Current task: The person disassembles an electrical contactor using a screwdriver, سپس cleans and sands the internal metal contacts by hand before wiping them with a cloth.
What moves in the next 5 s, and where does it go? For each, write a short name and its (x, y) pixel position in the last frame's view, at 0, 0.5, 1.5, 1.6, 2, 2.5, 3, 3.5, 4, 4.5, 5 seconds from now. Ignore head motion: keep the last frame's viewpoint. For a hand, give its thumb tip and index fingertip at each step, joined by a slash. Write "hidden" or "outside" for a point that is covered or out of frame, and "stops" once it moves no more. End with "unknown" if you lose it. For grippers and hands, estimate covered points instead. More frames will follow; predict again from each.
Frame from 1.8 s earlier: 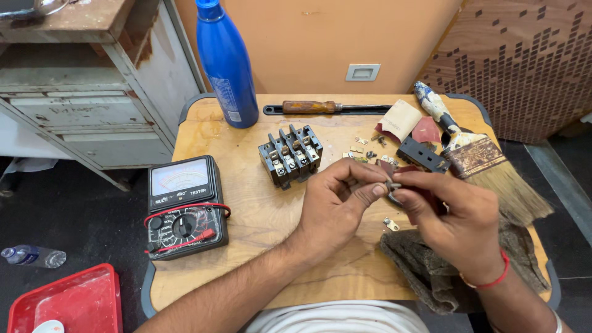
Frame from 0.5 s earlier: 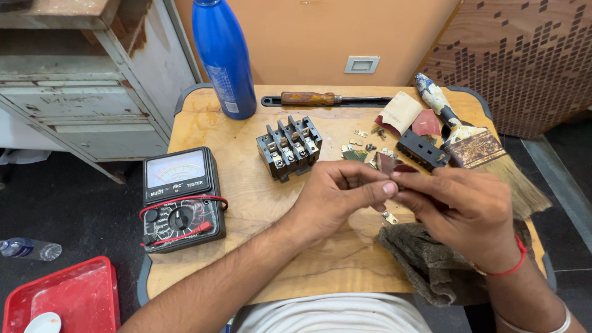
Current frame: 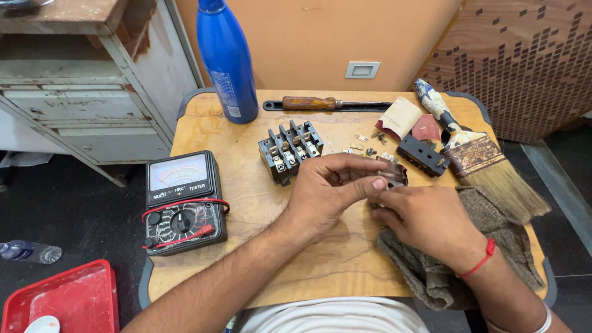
folded red sandpaper: (408, 174) (400, 182) (387, 180) (388, 181) (395, 175) (395, 179) (385, 200) (395, 183) (395, 177) (391, 189) (394, 189)
left hand: (377, 185)/(384, 166) (382, 192)/(386, 175) (381, 194)/(379, 178) (379, 191)/(379, 175) (384, 193)/(387, 182) (383, 190)/(385, 181) (379, 187)/(379, 176) (378, 182)/(382, 167) (383, 198)/(384, 181) (381, 198)/(383, 181) (381, 192)/(381, 176)
right hand: (377, 215)/(378, 201) (409, 173)/(407, 150) (398, 178)/(400, 162) (399, 179)/(400, 163) (405, 172)/(405, 157) (407, 175)/(406, 161) (401, 171)/(400, 158) (402, 175)/(404, 160) (405, 174)/(405, 161) (404, 178)/(402, 165) (405, 177)/(402, 165)

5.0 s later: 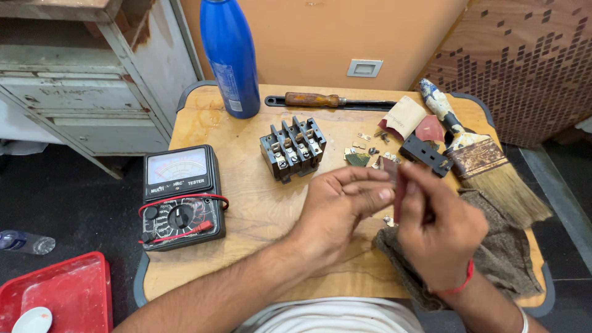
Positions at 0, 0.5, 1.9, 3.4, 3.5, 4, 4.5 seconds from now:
folded red sandpaper: (400, 190) (402, 180) (398, 182) (418, 173) (418, 172) (400, 193) (386, 182)
left hand: (386, 192)/(386, 175) (391, 196)/(392, 179) (389, 200)/(392, 193) (390, 196)/(395, 186) (388, 192)/(395, 184) (385, 193)/(390, 188) (383, 195)/(387, 192)
right hand: (412, 178)/(409, 165) (426, 168)/(421, 154) (407, 171)/(404, 158) (406, 192)/(415, 179) (405, 193)/(416, 182) (408, 183)/(410, 169) (399, 176)/(399, 163)

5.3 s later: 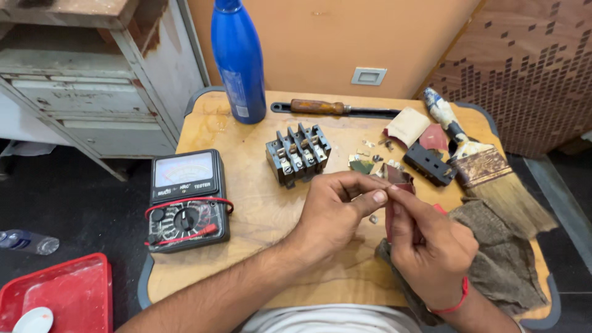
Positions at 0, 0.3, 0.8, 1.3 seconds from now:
folded red sandpaper: (390, 213) (436, 170) (425, 179) (417, 197)
left hand: (387, 200)/(391, 194) (395, 203)/(403, 199) (395, 199)/(402, 192) (381, 189)/(390, 189)
right hand: (405, 184)/(403, 172) (444, 158)/(435, 150) (414, 200)/(422, 187) (416, 192)/(417, 178)

